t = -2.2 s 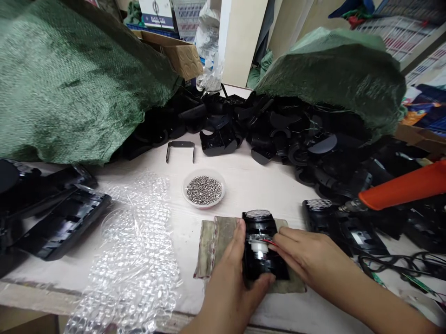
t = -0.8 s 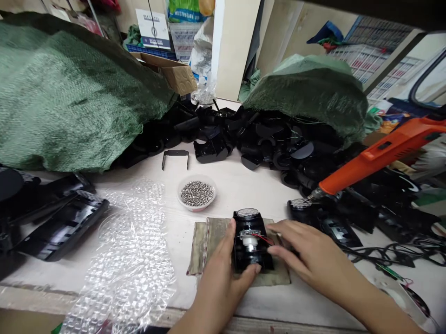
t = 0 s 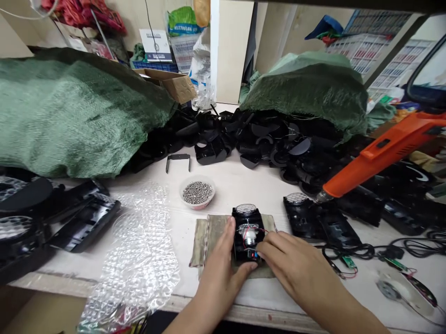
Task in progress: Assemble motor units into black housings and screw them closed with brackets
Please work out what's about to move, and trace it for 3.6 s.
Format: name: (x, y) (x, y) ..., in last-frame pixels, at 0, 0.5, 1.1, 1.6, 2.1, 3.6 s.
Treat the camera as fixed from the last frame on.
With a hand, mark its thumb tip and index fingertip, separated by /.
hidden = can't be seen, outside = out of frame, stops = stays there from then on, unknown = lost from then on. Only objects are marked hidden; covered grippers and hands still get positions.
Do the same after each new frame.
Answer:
left hand: (248, 261)/(234, 217) (249, 260)/(235, 217) (245, 257)/(251, 252) (257, 260)/(259, 258) stops
right hand: (266, 254)/(261, 262) (265, 254)/(257, 261) (272, 251)/(261, 243) (309, 246)/(296, 244) (287, 247)/(275, 249) (281, 269)/(265, 251)

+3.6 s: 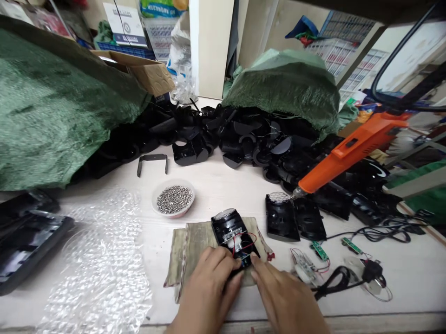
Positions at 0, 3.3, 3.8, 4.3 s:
black housing half with motor and cord: (235, 238) (238, 252) (247, 257) (251, 253)
black slotted housing cover: (309, 219) (235, 243) (247, 251) (250, 245)
left hand: (237, 271)/(242, 269) (211, 234)/(200, 215) (246, 241)/(217, 210) (245, 236)/(227, 210)

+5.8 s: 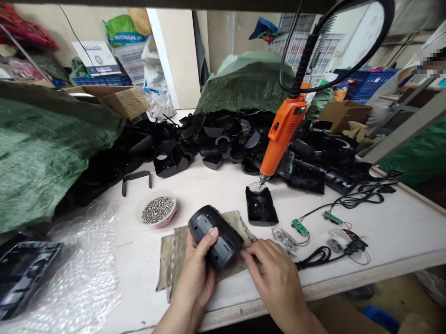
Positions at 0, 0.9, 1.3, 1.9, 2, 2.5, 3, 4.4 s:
black housing half with motor and cord: (215, 244) (220, 253) (221, 249) (221, 249) (221, 249) (220, 247) (219, 247) (212, 247)
black slotted housing cover: (215, 238) (219, 249) (221, 246) (221, 246) (221, 246) (219, 244) (219, 244) (213, 244)
left hand: (215, 226)/(206, 218) (212, 250)/(194, 219) (154, 212)/(159, 211) (168, 219)/(174, 221) (182, 229)/(185, 225) (194, 232)/(196, 233) (196, 231)/(194, 238) (148, 213)/(155, 215)
right hand: (247, 249)/(247, 262) (217, 240)/(223, 236) (166, 207)/(171, 206) (209, 199)/(208, 206) (223, 210)/(222, 217) (229, 221)/(217, 219) (243, 234)/(219, 220) (196, 202)/(193, 201)

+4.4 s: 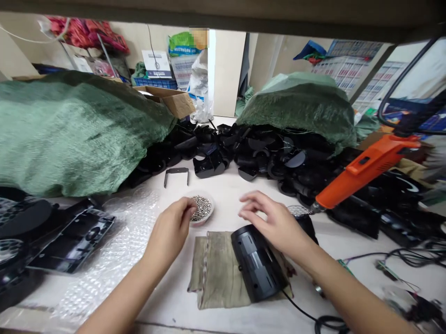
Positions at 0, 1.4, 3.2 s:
black housing half with motor and cord: (258, 265) (259, 267) (260, 275)
orange electric screwdriver: (361, 171) (361, 171) (349, 162)
left hand: (195, 211)/(199, 214) (252, 274)/(229, 239) (270, 265)/(245, 236)
right hand: (243, 213)/(238, 210) (281, 266)/(271, 254) (351, 156)/(334, 151)

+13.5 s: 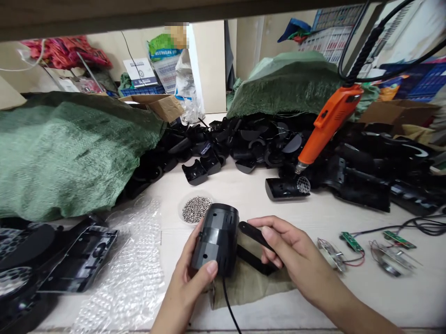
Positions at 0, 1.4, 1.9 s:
black housing half with motor and cord: (216, 243) (236, 248) (230, 248)
black slotted housing cover: (214, 240) (234, 247) (228, 249)
left hand: (213, 254)/(203, 223) (241, 276)/(225, 221) (220, 256)/(209, 224)
right hand: (260, 224)/(248, 224) (242, 247)/(233, 240) (314, 170)/(354, 149)

